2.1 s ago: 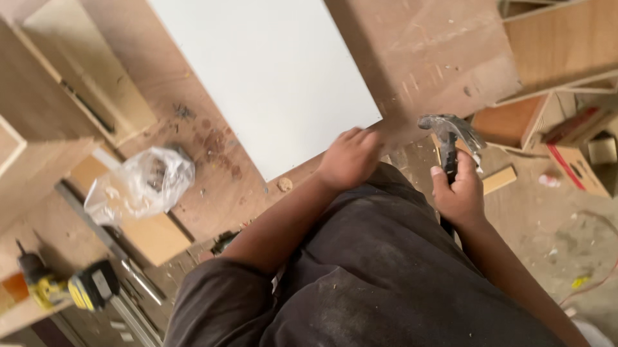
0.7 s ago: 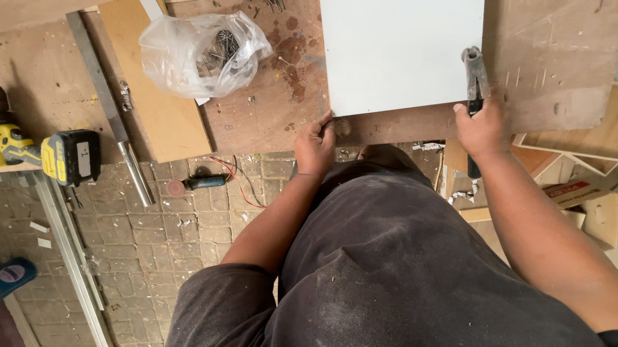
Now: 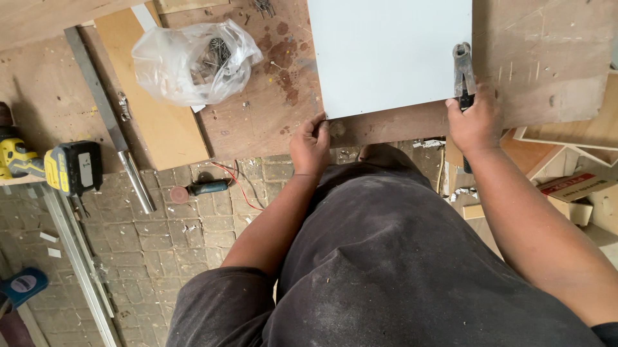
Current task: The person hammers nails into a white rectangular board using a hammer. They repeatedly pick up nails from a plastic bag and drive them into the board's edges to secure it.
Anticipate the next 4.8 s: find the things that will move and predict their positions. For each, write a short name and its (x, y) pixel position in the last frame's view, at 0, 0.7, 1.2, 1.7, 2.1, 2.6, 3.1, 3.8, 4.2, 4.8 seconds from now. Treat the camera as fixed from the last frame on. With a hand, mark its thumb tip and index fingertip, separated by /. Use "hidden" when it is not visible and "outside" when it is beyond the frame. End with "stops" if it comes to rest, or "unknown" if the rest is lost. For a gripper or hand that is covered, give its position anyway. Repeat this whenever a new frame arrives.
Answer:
claw hammer with black handle: (465, 93) (508, 100) (506, 143) (500, 136) (493, 127) (467, 123) (467, 120) (486, 125) (484, 132) (480, 133)
white rectangular board: (391, 40) (394, 12) stops
left hand: (325, 124)/(324, 114) (347, 116)/(348, 113) (430, 98)/(428, 96) (431, 97)/(432, 90) (430, 100)/(432, 92) (425, 101)/(434, 85) (425, 100)/(434, 85) (429, 101)/(428, 100) (428, 96)/(431, 95) (435, 94)/(434, 93)
right hand: (453, 99)/(471, 94) (483, 105)/(492, 93) (479, 150)/(482, 142) (479, 146)/(479, 136) (479, 139)/(474, 132) (460, 138)/(471, 116) (458, 137)/(470, 113) (479, 137)/(494, 110) (476, 145)/(492, 125) (476, 147)/(490, 126)

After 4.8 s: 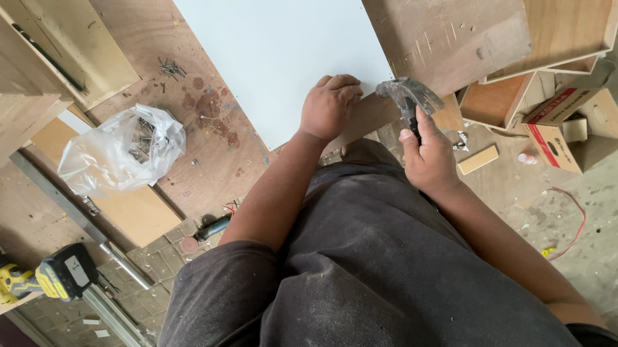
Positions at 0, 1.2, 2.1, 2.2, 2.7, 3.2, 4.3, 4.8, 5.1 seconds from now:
claw hammer with black handle: (411, 117) (406, 115) (383, 107) (395, 112) (382, 115) (381, 113) (397, 131) (366, 141) (348, 133)
left hand: (357, 94)/(356, 93) (357, 95)/(355, 95) (352, 105)/(354, 72) (351, 105)/(354, 70) (346, 104)/(349, 65) (336, 99)/(333, 71) (241, 137)/(249, 131) (261, 147)/(262, 140) (252, 158)/(254, 149)
right hand: (412, 132)/(419, 107) (401, 131)/(407, 103) (384, 126)/(388, 115) (388, 129)/(390, 119) (381, 131)/(385, 111) (379, 127)/(385, 107) (394, 144)/(398, 115) (367, 153)/(361, 127) (334, 149)/(347, 127)

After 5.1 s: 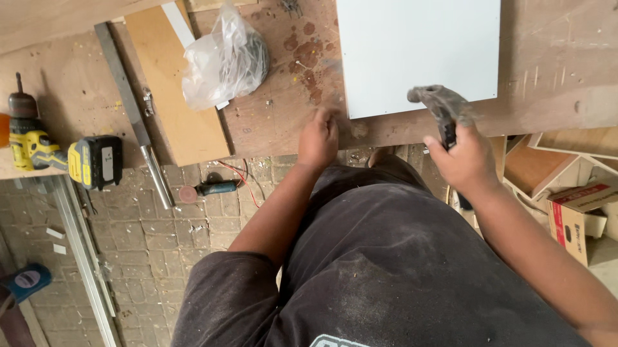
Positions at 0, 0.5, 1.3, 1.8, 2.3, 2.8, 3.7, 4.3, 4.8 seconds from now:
claw hammer with black handle: (447, 126) (498, 80) (482, 95) (497, 106) (473, 126) (432, 131) (386, 129) (397, 134) (378, 131)
left hand: (335, 118)/(339, 111) (351, 123)/(348, 109) (349, 122)/(347, 109) (356, 113)/(356, 109) (349, 115)/(342, 100) (356, 115)/(352, 105) (356, 121)/(348, 107) (348, 102)/(344, 102) (349, 102)/(345, 106)
right hand: (426, 137)/(446, 121) (469, 89)/(491, 86) (455, 106)/(463, 63) (475, 108)/(487, 93) (448, 133)/(447, 139) (426, 146)/(418, 138) (383, 143)/(390, 127) (396, 146)/(396, 127) (368, 142)/(372, 122)

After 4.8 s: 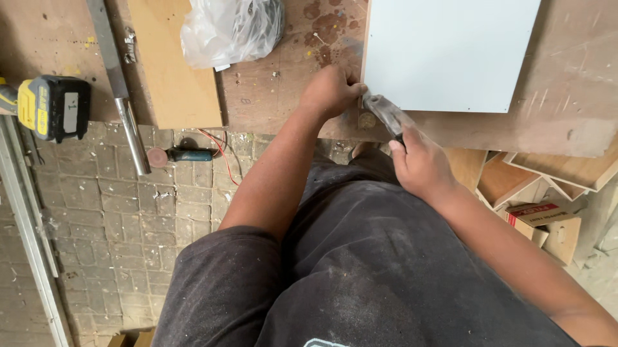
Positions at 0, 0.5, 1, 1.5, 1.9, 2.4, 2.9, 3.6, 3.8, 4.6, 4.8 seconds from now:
claw hammer with black handle: (395, 126) (406, 135) (395, 120) (486, 119) (600, 105) (597, 162) outside (579, 165) (585, 156) stops
white rectangular board: (450, 41) (450, 41) (450, 41) outside outside outside (550, 11) (538, 13) (532, 11) stops
left hand: (362, 88)/(357, 92) (366, 88)/(345, 94) (364, 89)/(358, 91) (385, 76)/(366, 57) (470, 155)/(467, 153) outside (362, 30)/outside (350, 26)/outside (355, 28)/outside (354, 26)/(358, 4) (349, 31)/(357, 8)
right hand: (383, 136)/(390, 115) (400, 146)/(399, 116) (389, 137)/(397, 119) (464, 117)/(472, 134) (599, 88)/(594, 101) (583, 145)/(575, 138) outside (559, 157)/(566, 164) (568, 147)/(573, 155) (561, 144)/(572, 160) (560, 144)/(574, 160)

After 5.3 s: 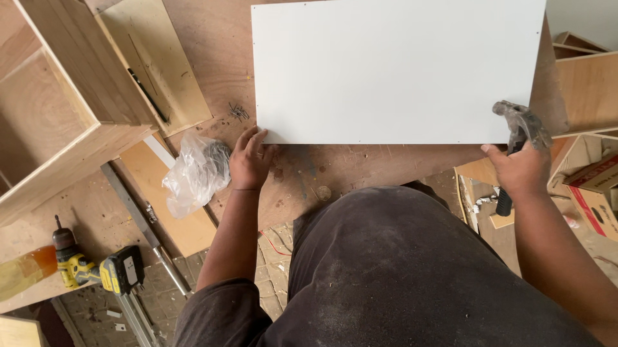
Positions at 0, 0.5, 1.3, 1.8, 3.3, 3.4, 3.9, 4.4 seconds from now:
claw hammer with black handle: (517, 142) (516, 140) (551, 187) (537, 214) (516, 180) (510, 177) (483, 167) (522, 170)
left hand: (274, 145)/(264, 131) (266, 146)/(256, 128) (228, 115)/(230, 113) (453, 144)/(457, 141) (459, 140)/(462, 139) (460, 140)/(463, 140) (457, 138)/(460, 137) (387, 141)/(381, 94)
right hand: (488, 145)/(508, 116) (483, 143)/(497, 111) (525, 180)/(538, 176) (520, 205)/(520, 213) (507, 187)/(499, 187) (507, 184)/(499, 187) (480, 181)/(486, 179) (500, 164)/(515, 166)

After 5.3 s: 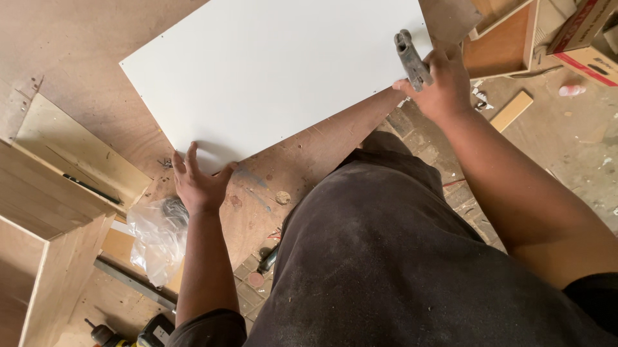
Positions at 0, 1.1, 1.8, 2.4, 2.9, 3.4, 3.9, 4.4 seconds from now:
claw hammer with black handle: (416, 69) (415, 72) (422, 116) (405, 101) (410, 103) (402, 107) (392, 104) (386, 104)
white rectangular board: (280, 63) (299, 51) (272, 64) stops
left hand: (235, 165)/(193, 145) (379, 92)/(377, 63) (378, 89)/(366, 93) (370, 84)/(361, 81) (376, 97)/(359, 74) (380, 96)/(360, 70) (318, 104)/(300, 82) (159, 174)/(162, 164)
right hand: (395, 89)/(427, 56) (395, 83)/(429, 74) (413, 124)/(419, 137) (402, 113)/(406, 94) (403, 118)/(404, 105) (392, 117)/(389, 110) (384, 112)/(391, 112) (383, 109)/(383, 120)

